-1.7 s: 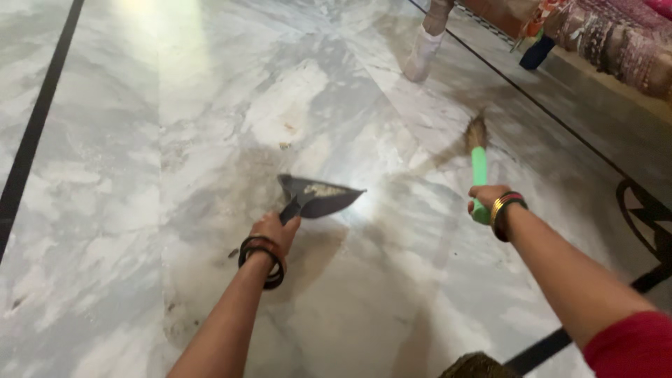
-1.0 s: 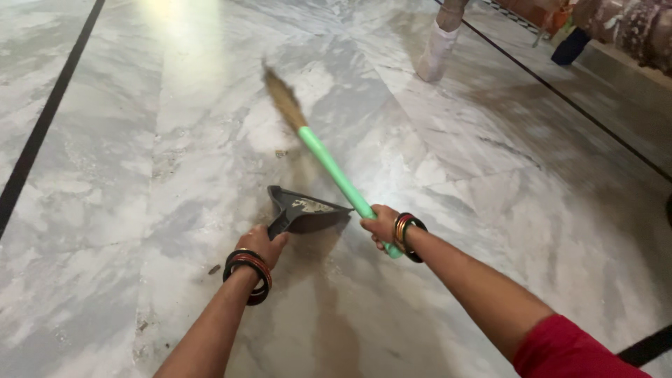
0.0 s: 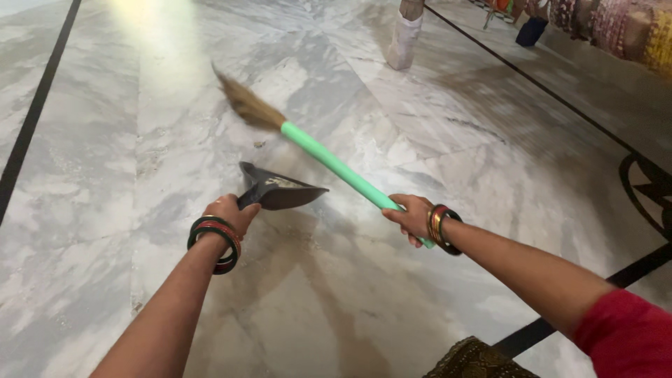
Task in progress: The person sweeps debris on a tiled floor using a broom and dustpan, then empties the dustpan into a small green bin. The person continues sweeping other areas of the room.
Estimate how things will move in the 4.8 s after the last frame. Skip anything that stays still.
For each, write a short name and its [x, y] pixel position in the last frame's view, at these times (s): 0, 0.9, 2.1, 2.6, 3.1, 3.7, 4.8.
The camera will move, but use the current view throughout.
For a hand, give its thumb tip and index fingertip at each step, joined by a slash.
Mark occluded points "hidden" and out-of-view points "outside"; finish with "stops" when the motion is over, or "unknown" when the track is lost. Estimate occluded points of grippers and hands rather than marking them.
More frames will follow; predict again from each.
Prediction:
dark grey plastic dustpan: [275, 190] [232, 191] [220, 202] [189, 227] [247, 239] [247, 216] [214, 224]
grass broom with green handle: [310, 147] [306, 177] [318, 143] [272, 206] [336, 304] [349, 208] [308, 323]
left hand: [258, 207]/[242, 215] [220, 208]/[201, 218] [195, 229]/[168, 244] [148, 296]/[116, 311] [206, 286]/[181, 293] [211, 260]/[190, 271] [170, 268]/[150, 281]
right hand: [387, 214]/[389, 208] [364, 248]/[376, 252] [334, 191]/[343, 191] [335, 234]/[351, 233] [400, 276]/[409, 256] [404, 223]/[422, 210] [363, 290]/[367, 270]

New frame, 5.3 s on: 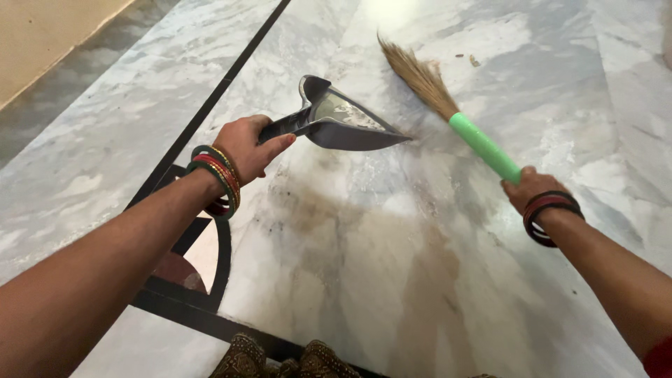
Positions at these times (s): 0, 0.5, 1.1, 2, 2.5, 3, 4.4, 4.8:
dark grey plastic dustpan: [338, 121] [338, 87] [301, 87] [248, 60] [193, 71] [132, 77] [126, 85] [144, 91]
grass broom with green handle: [469, 132] [347, 206] [308, 198] [264, 134] [159, 220] [192, 196] [163, 171] [271, 66]
left hand: [294, 137]/[275, 145] [291, 99]/[272, 112] [262, 95]/[247, 108] [211, 68]/[204, 86] [162, 80]/[157, 102] [97, 87]/[94, 112] [107, 99]/[105, 124] [124, 107]/[120, 131]
right hand: [499, 182]/[522, 183] [418, 241]/[430, 227] [365, 220]/[373, 209] [313, 176]/[335, 164] [234, 218]/[245, 205] [250, 195]/[261, 186] [194, 173]/[191, 158] [294, 90]/[307, 90]

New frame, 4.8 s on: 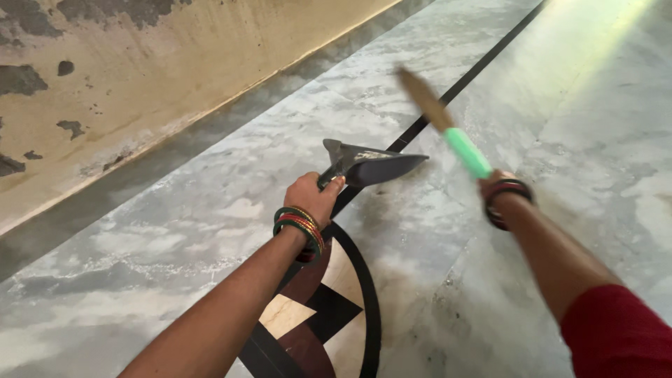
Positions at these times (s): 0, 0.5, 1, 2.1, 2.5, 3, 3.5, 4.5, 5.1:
dark grey plastic dustpan: [365, 165] [421, 167] [487, 174] [628, 163] [637, 178] [616, 162] [575, 159] [517, 134] [497, 128]
grass broom with green handle: [460, 145] [621, 193] [519, 236] [590, 230] outside [671, 215] outside [606, 143] [556, 122]
left hand: [341, 177]/[323, 196] [391, 181]/[370, 199] [449, 192]/[419, 198] [592, 161]/[549, 167] [599, 169]/[560, 172] [577, 156]/[545, 156] [539, 154]/[514, 153] [494, 138]/[473, 137] [469, 152]/[454, 146]
right hand: [479, 180]/[490, 182] [628, 229]/[637, 246] [602, 300]/[606, 278] [643, 289]/[652, 290] outside outside outside [633, 211]/[650, 210] [584, 166]/[590, 167]

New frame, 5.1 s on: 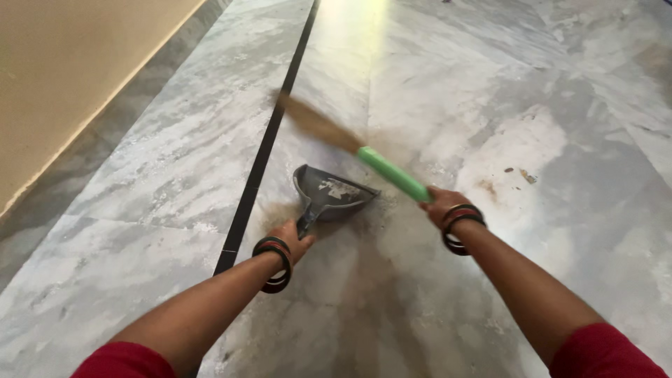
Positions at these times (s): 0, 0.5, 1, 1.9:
dark grey plastic dustpan: [329, 195] [328, 193] [307, 201] [327, 171]
grass broom with green handle: [378, 164] [394, 143] [259, 183] [493, 162]
left hand: [313, 238]/[295, 233] [307, 241]/[293, 234] [288, 240]/[278, 233] [314, 210]/[299, 194]
right hand: [422, 204]/[427, 197] [444, 196]/[452, 176] [318, 193]/[309, 172] [506, 203]/[513, 212]

